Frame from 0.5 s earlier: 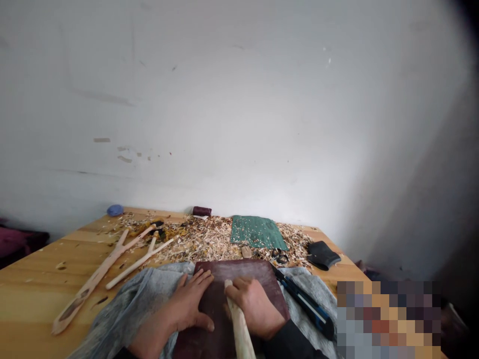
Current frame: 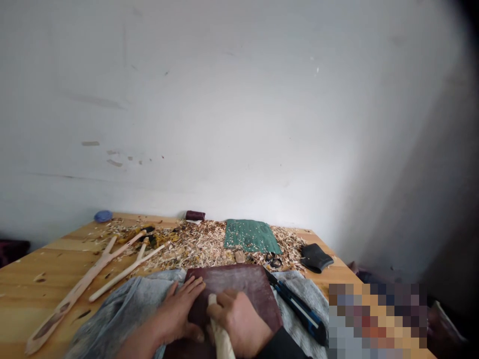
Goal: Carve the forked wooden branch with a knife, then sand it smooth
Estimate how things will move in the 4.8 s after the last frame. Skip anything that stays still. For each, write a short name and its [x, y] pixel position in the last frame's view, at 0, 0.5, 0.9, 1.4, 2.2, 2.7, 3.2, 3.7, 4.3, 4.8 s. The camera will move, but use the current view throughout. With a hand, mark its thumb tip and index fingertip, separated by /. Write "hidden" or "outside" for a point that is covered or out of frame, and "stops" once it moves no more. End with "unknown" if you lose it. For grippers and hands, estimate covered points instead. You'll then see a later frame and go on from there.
thick pale forked wooden branch: [222, 339] [212, 344] [209, 345] [216, 337] [209, 346] [218, 331] stops
left hand: [197, 336]/[206, 286] [199, 330]/[207, 286] [194, 325]/[205, 285] [197, 330]/[206, 285] [194, 327]/[207, 286] [197, 331]/[204, 284] [194, 327]/[204, 283] [194, 328]/[204, 284] [195, 327]/[205, 284] [192, 324]/[205, 284]
right hand: [206, 326]/[215, 319] [201, 335]/[212, 325] [197, 339]/[208, 328] [204, 324]/[213, 319] [196, 350]/[207, 333] [253, 312]/[237, 292] [385, 349]/[377, 337] [378, 311]/[372, 308] [370, 293]/[359, 290] unknown

